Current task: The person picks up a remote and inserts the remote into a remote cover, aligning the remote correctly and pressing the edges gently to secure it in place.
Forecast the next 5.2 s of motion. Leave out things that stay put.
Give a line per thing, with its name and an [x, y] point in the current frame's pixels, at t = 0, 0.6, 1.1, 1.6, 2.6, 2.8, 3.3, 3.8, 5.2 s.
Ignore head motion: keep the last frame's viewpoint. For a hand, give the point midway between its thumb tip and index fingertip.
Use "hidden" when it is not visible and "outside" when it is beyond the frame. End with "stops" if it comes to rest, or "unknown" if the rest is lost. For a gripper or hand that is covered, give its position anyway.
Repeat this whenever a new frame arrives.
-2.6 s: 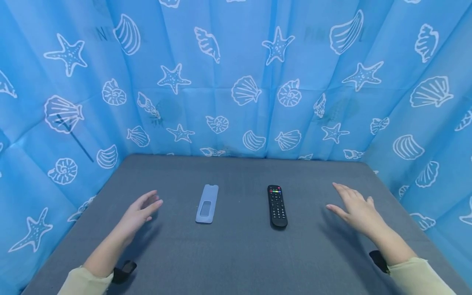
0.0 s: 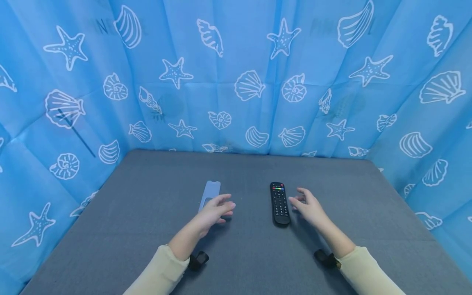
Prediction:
black remote control: [280, 203] [280, 203] [280, 203] [279, 203] [280, 203] [280, 203] [280, 202] [282, 203] [275, 192]
left hand: [237, 200] [248, 203] [259, 209] [271, 210] [283, 215] [283, 214] [282, 214] [283, 214] [273, 206]
right hand: [299, 193] [295, 195] [292, 197] [289, 197] [289, 197] [289, 197] [290, 197] [293, 197] [287, 185]

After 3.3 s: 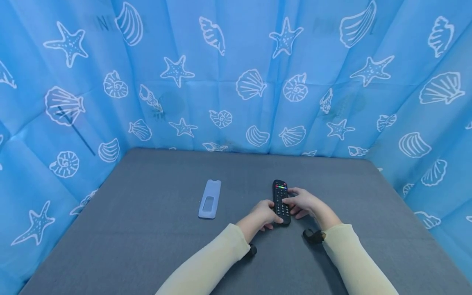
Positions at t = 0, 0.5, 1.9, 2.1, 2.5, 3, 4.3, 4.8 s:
black remote control: [281, 202] [283, 202] [277, 191] [276, 191] [274, 188] [272, 186] [263, 176] [261, 174]
left hand: [283, 213] [284, 213] [275, 205] [274, 204] [272, 203] [270, 200] [260, 190] [258, 188]
right hand: [291, 196] [293, 196] [288, 184] [287, 184] [285, 181] [283, 178] [274, 169] [273, 168]

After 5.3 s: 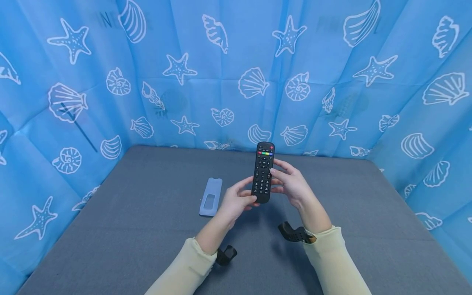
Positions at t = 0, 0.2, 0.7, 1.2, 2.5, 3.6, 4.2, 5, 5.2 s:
left hand: [259, 186] [260, 186] [265, 187] [265, 188] [267, 196] [265, 196] [263, 197] [242, 192] [234, 190]

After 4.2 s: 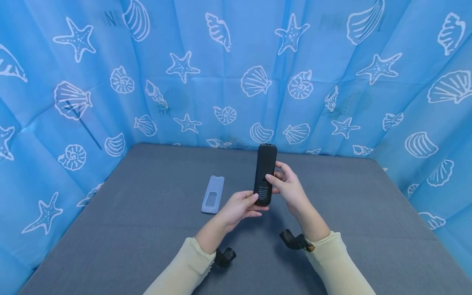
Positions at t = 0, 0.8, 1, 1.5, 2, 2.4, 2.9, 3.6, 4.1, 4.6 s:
left hand: [265, 195] [244, 190] [236, 188] [222, 185] [214, 185] [211, 186] stops

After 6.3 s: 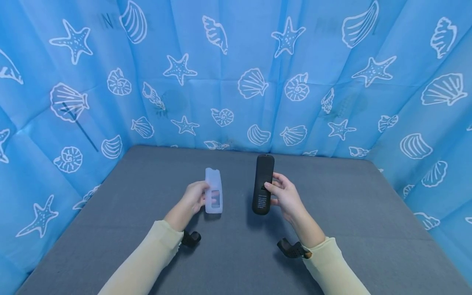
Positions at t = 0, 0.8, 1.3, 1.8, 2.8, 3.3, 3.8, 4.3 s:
black remote control: [263, 184] [261, 186] [260, 187] [258, 188] [252, 191] [246, 195] [242, 198] [240, 201]
translucent silicone remote cover: [214, 190] [209, 181] [210, 178] [214, 175] [213, 169] [216, 168] stops
left hand: [213, 184] [205, 175] [206, 168] [209, 163] [209, 158] [212, 158] [216, 157] [218, 158]
right hand: [272, 177] [269, 181] [268, 182] [266, 183] [258, 184] [252, 188] [248, 191] [245, 193]

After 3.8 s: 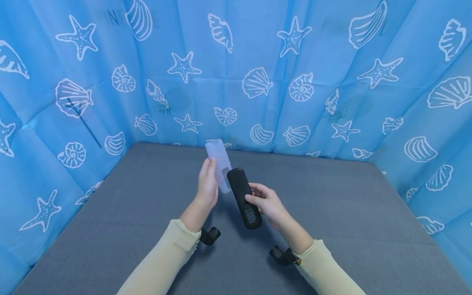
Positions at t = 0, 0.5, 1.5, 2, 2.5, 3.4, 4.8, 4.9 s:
black remote control: [244, 197] [243, 200] [243, 203] [244, 198] [242, 204] [241, 208] [239, 205] [241, 202]
translucent silicone remote cover: [220, 166] [222, 167] [230, 168] [236, 163] [245, 170] [246, 173] [239, 172] [237, 168]
left hand: [219, 156] [221, 157] [236, 170] [245, 184] [247, 190] [247, 193] [242, 188] [241, 186]
right hand: [251, 190] [248, 193] [248, 192] [251, 188] [257, 178] [256, 177] [253, 182] [252, 182]

